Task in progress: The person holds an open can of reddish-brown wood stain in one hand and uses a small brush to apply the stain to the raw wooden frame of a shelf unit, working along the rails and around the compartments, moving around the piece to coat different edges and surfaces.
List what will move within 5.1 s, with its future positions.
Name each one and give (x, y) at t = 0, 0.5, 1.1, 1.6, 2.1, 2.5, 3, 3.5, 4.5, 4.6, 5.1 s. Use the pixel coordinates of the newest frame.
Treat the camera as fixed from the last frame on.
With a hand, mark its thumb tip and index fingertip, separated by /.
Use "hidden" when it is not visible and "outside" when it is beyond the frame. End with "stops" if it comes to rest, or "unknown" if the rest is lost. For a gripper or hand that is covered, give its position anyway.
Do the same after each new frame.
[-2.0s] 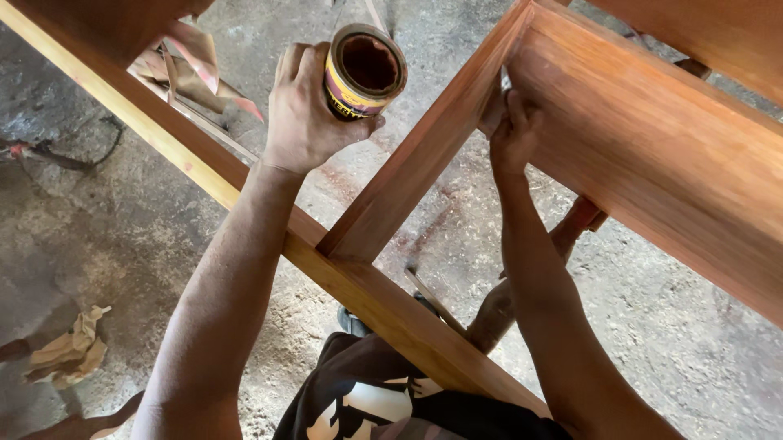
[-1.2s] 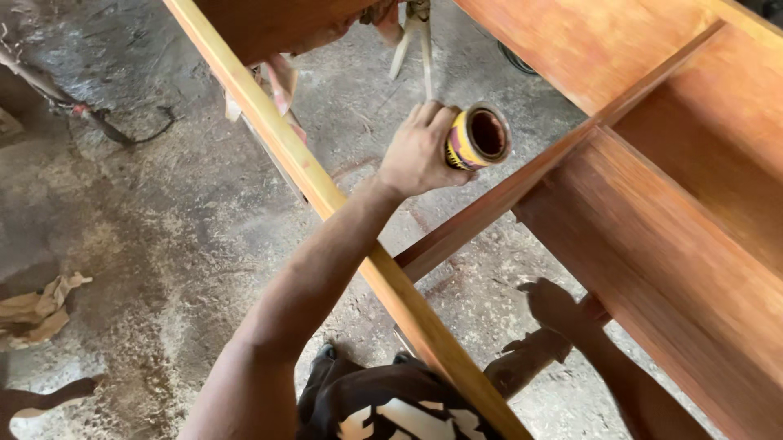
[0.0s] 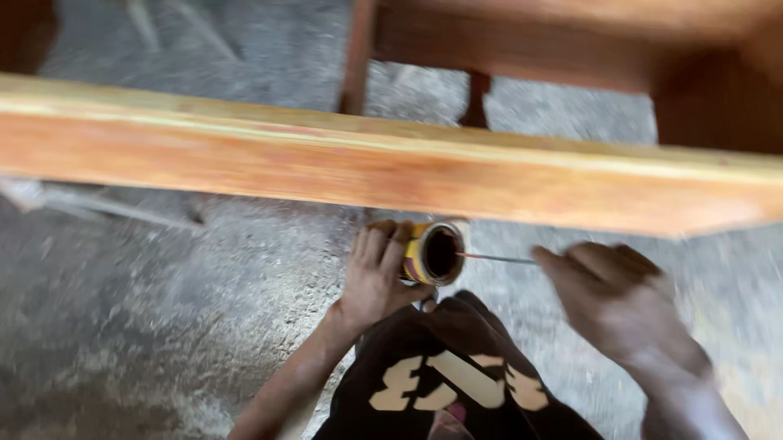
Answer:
open yellow can of reddish-brown wood filler: (433, 253) (523, 293) (632, 266) (749, 229) outside outside outside outside outside outside outside
narrow metal putty knife: (520, 260) (580, 309) (692, 313) (731, 250) (764, 224) (777, 220) outside outside outside outside outside
left hand: (427, 283)/(409, 223) (503, 312)/(517, 258) (630, 301)/(640, 248) (742, 274)/(752, 206) (782, 176)/(782, 125) outside outside outside outside outside outside
right hand: (571, 274)/(547, 258) (578, 330)/(592, 317) (684, 322)/(685, 318) (725, 260)/(723, 255) (763, 227)/(776, 218) (771, 216)/outside (780, 214)/outside outside outside outside outside

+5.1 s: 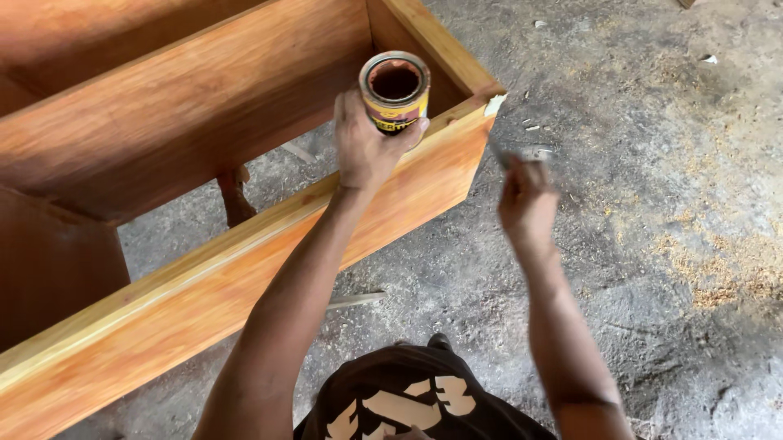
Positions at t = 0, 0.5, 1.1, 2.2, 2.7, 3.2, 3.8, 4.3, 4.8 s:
open yellow can of reddish-brown wood filler: (395, 95) (406, 96) (406, 95) (383, 111) stops
narrow metal putty knife: (500, 156) (545, 114) (515, 131) (465, 186) (466, 185) (462, 185) (468, 180) (465, 178) (458, 183)
left hand: (422, 121)/(376, 92) (429, 126)/(382, 86) (430, 124)/(383, 87) (410, 137)/(370, 96) stops
right hand: (512, 166)/(502, 157) (525, 107)/(519, 103) (496, 127)/(493, 120) (467, 186)/(471, 170) (461, 177)/(480, 165) (462, 177)/(474, 163) stops

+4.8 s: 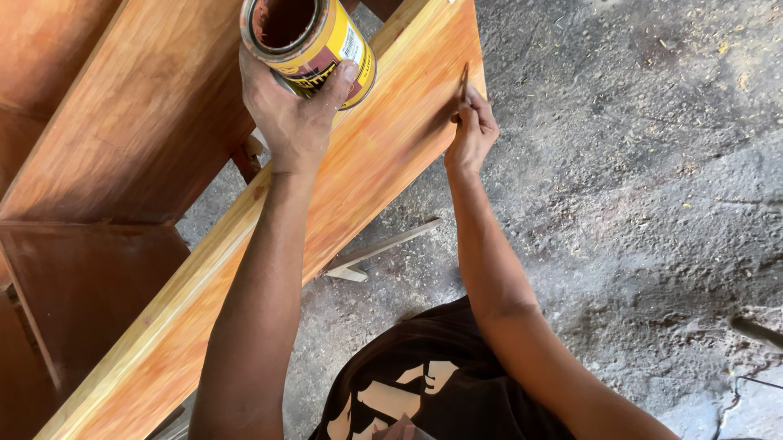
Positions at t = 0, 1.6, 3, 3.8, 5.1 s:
open yellow can of reddish-brown wood filler: (307, 45) (302, 52) hidden outside outside
narrow metal putty knife: (464, 90) (473, 135) (526, 240) (356, 302) outside
left hand: (352, 65)/(280, 17) (344, 73)/(284, 34) unknown
right hand: (469, 81)/(477, 55) (475, 124)/(483, 104) (520, 225)/(518, 226) (366, 306)/(354, 298) outside

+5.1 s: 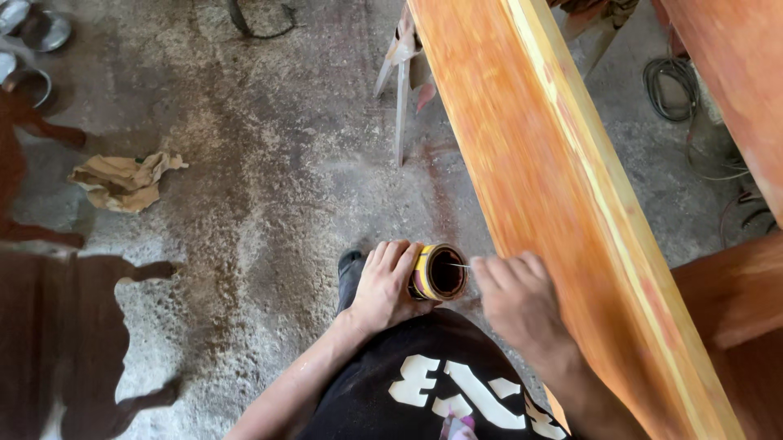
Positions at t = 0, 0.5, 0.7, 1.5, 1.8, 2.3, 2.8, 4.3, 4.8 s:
open yellow can of reddish-brown wood filler: (436, 273) (398, 167) (402, 132) outside outside outside outside outside outside
narrow metal putty knife: (469, 266) (429, 167) (503, 155) (544, 46) (530, 11) (504, 47) (514, 56) outside (508, 19)
left hand: (429, 302)/(419, 242) (393, 199)/(386, 138) (397, 164)/(396, 107) (401, 1)/outside outside outside outside outside outside
right hand: (482, 279)/(476, 261) (450, 169)/(448, 160) (512, 161)/(516, 153) (545, 49)/(553, 45) (531, 22)/(537, 6) (495, 63)/(509, 44) (508, 65)/(514, 45) (502, 8)/outside (505, 25)/(509, 10)

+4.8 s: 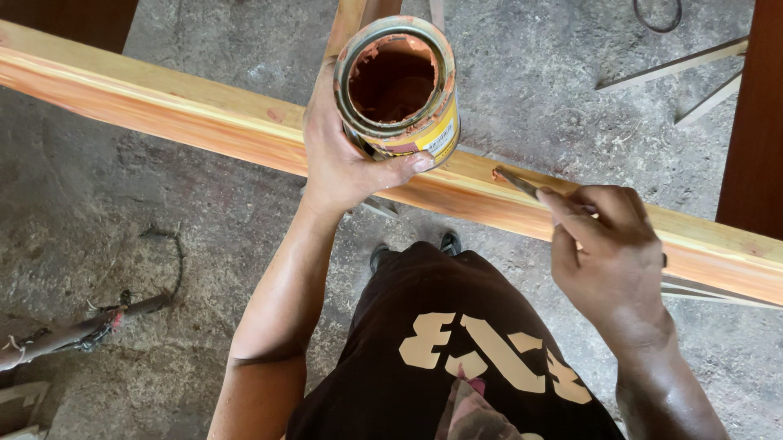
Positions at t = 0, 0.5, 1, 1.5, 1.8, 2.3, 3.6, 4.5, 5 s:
open yellow can of reddish-brown wood filler: (398, 94) (403, 94) (374, 100) (300, 212) (310, 221) (310, 230) (361, 231) (480, 249) (500, 249)
narrow metal putty knife: (563, 208) (557, 203) (510, 185) (489, 186) (474, 194) (470, 175) (440, 213) (728, 262) (748, 276)
left hand: (430, 158)/(375, 63) (434, 155)/(380, 62) (404, 167)/(351, 62) (338, 240)/(276, 186) (347, 250)/(290, 201) (338, 262)/(285, 206) (379, 264)/(347, 203) (494, 292)/(478, 217) (508, 292)/(498, 218)
right hand: (562, 213)/(552, 198) (556, 217)/(543, 202) (534, 210)/(515, 182) (508, 208)/(490, 176) (497, 205)/(480, 182) (491, 191)/(473, 162) (464, 232)/(450, 208) (719, 286)/(737, 267) (753, 296)/(751, 275)

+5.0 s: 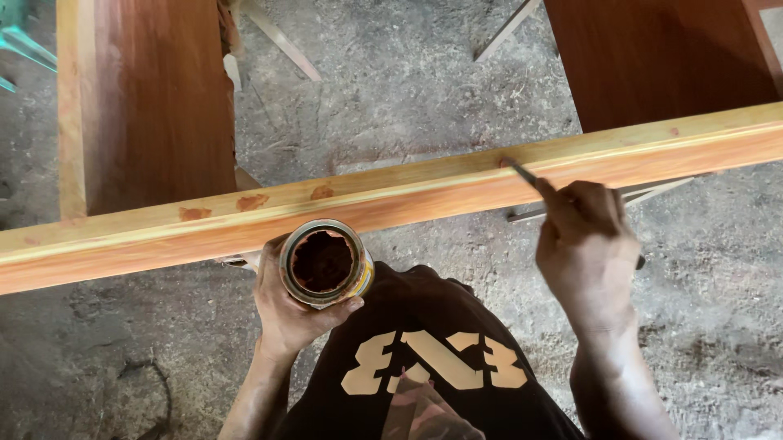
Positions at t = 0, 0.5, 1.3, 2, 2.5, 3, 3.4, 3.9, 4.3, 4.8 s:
open yellow can of reddish-brown wood filler: (325, 264) (319, 263) (312, 270) (173, 315) (64, 341) (51, 345) (53, 349) (51, 361) (58, 361) (61, 364)
narrow metal putty knife: (544, 189) (551, 174) (565, 164) (410, 137) (155, 201) (165, 198) (171, 228) (190, 201) (122, 212) (92, 197)
left hand: (358, 296)/(305, 239) (353, 295)/(300, 241) (350, 299)/(287, 254) (215, 332)/(143, 307) (107, 349)/(41, 333) (95, 350)/(33, 339) (94, 356)/(34, 344) (91, 369)/(30, 353) (100, 370)/(34, 354) (101, 373)/(41, 357)
right hand: (557, 204)/(544, 188) (564, 198)/(546, 183) (592, 173)/(576, 158) (435, 154)/(420, 136) (182, 204)/(148, 197) (189, 199)/(166, 193) (191, 234)/(162, 227) (191, 203)/(167, 197) (129, 230)/(106, 216) (105, 228)/(92, 208)

